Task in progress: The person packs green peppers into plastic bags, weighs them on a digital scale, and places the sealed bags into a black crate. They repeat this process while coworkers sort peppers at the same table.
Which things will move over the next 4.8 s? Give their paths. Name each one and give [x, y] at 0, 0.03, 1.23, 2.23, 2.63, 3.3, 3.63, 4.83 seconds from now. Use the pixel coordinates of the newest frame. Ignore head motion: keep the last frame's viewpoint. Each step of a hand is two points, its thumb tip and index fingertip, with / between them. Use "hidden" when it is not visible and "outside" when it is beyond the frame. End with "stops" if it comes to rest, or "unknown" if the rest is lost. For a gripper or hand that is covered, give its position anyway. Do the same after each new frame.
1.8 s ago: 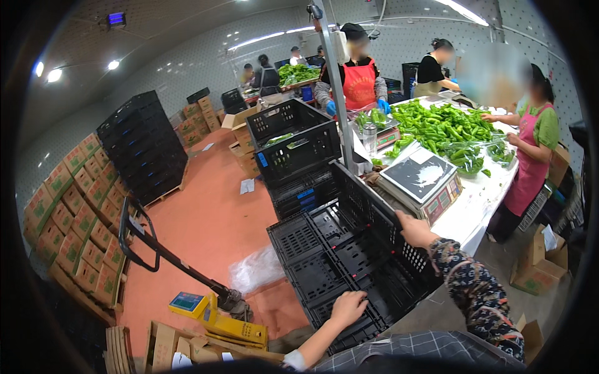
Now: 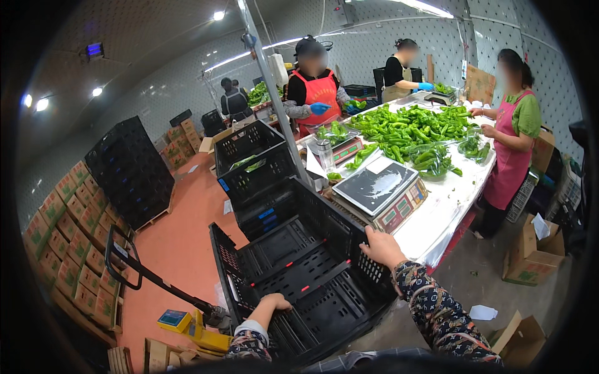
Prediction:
black folding plastic crate: [301, 276] [299, 278] [287, 305] [299, 296] [292, 291] [304, 292] [301, 279] [303, 278]
left hand: [291, 309]/[282, 303] [290, 309]/[282, 303] [315, 371]/[307, 369] [248, 239]/[246, 229] [246, 241]/[240, 241] [213, 246]/[209, 240] [245, 207]/[244, 195] [414, 318]/[415, 298]
right hand: [363, 245]/[371, 233] [361, 246]/[369, 233] [308, 325]/[310, 317] [323, 326]/[329, 320] [306, 317]/[315, 317] [321, 321]/[331, 320] [307, 314]/[314, 308] [463, 371]/[462, 372]

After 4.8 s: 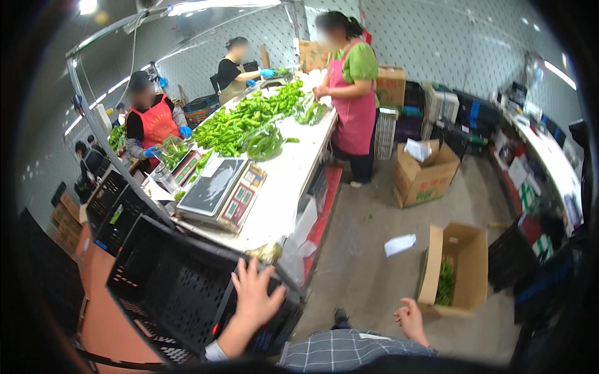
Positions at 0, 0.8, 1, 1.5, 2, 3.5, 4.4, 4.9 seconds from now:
clear bag of green peppers: [262, 140] [262, 140] [262, 140] [262, 140] [269, 141] [225, 176] stops
left hand: [288, 289]/[277, 270] [350, 185]/[344, 184] [328, 191]/[319, 189] [303, 178]/[297, 175] [288, 186]/[282, 187] [288, 184]/[285, 185] [270, 171]/[278, 171] [254, 171]/[265, 173]
right hand: [401, 308]/[403, 309] [354, 190]/[348, 188] [333, 163]/[330, 162] [304, 138]/[304, 132] [279, 122]/[279, 127] [236, 160]/[226, 153] [293, 124]/[292, 119] [257, 130]/[256, 134]

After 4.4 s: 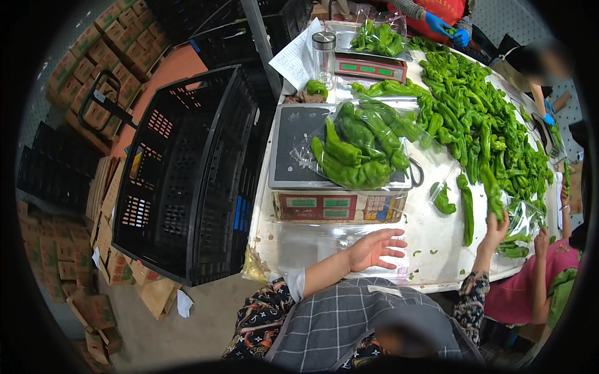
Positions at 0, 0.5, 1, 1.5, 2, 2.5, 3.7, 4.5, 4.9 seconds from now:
clear bag of green peppers: [360, 148] [360, 148] [360, 166] [378, 184] [359, 117] [362, 131] [361, 136] [358, 158] [361, 157]
long green pepper: [492, 192] [497, 217] stops
left hand: [389, 230]/[402, 231] [385, 199]/[393, 211] [318, 224]/[316, 230] [306, 154]/[304, 178] [313, 139]/[312, 153] [322, 183]/[321, 190] [304, 193]/[308, 164] [304, 166]/[303, 172] [304, 204]/[322, 188]
right hand: [494, 215]/[501, 208] [468, 164]/[463, 158] [435, 205]/[432, 210] [488, 164]/[478, 176] [432, 146]/[427, 155] [427, 185]/[430, 179] [448, 190]/[451, 176] [410, 167]/[407, 176] [418, 194]/[420, 182]

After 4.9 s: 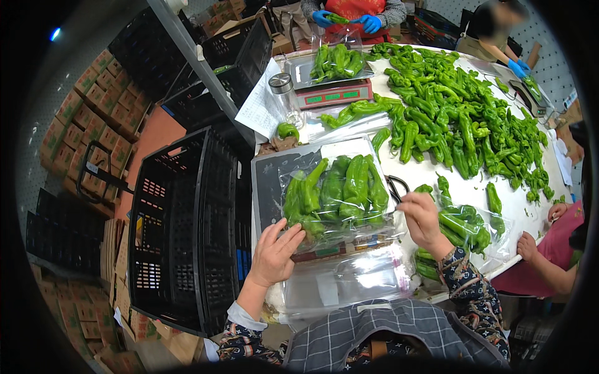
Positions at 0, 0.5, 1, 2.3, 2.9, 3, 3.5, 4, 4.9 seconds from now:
clear bag of green peppers: [335, 196] [337, 194] [324, 170] [331, 242] [264, 267] [213, 239] [171, 263] [186, 273] hidden
left hand: [291, 251]/[303, 234] [296, 234]/[300, 219] [264, 170]/[271, 165] [282, 242]/[288, 201] [211, 273]/[217, 238] [169, 269]/[175, 241] [153, 265]/[152, 270] [183, 279]/[180, 283] [193, 231]/[184, 220]
right hand: [401, 216]/[399, 205] [395, 225]/[390, 214] [380, 152]/[378, 150] [402, 126]/[389, 159] [381, 230]/[366, 225] [384, 220]/[374, 221] [401, 223]/[396, 226] [426, 251]/[419, 249] [491, 261]/[491, 259]

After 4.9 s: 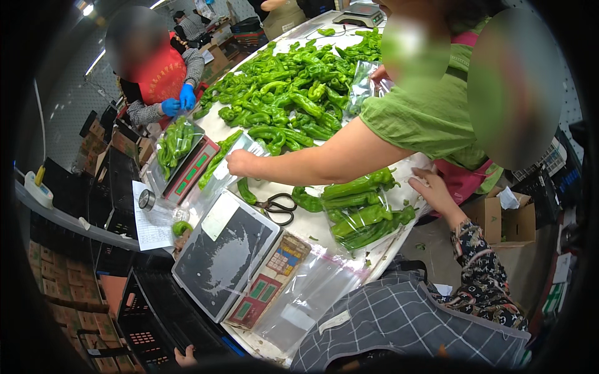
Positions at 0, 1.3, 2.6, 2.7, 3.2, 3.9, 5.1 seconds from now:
black folding plastic crate: [164, 327] [168, 357] [172, 360] [173, 359] [176, 360] [179, 360] [172, 355]
clear bag of green peppers: [365, 210] [213, 250] [218, 250] [217, 249] [228, 247] stops
light green pepper: hidden hidden hidden hidden hidden [376, 147] [348, 183]
right hand: [414, 180]/[417, 177] [229, 223]/[227, 231] [230, 258]/[212, 246] [228, 266]/[207, 246] [257, 247]/[240, 235] [398, 154]/[397, 155] [243, 228]/[241, 215]

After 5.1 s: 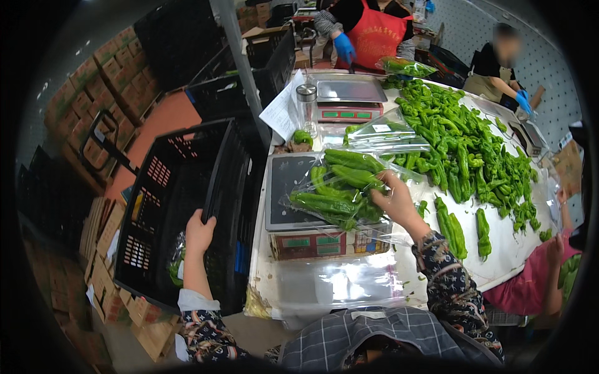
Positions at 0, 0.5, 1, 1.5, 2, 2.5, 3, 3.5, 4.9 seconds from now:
clear bag of green peppers: [339, 190] [343, 191] [339, 188] [336, 202] [340, 212] [339, 216] [350, 243] [331, 161] [339, 190]
left hand: [212, 219]/[208, 214] [214, 222]/[208, 217] [268, 241]/[270, 236] [337, 249]/[350, 252] [311, 274]/[311, 280] [300, 282]/[294, 293] [264, 187]/[266, 212] [290, 194]/[285, 212] [287, 250]/[286, 266]
right hand: [372, 191]/[378, 181] [482, 243]/[489, 235] [376, 227]/[368, 224] [408, 220]/[409, 206] [412, 236]/[413, 241] [399, 258]/[400, 265] [427, 161]/[430, 178] [391, 165]/[392, 175] [510, 190]/[509, 190]

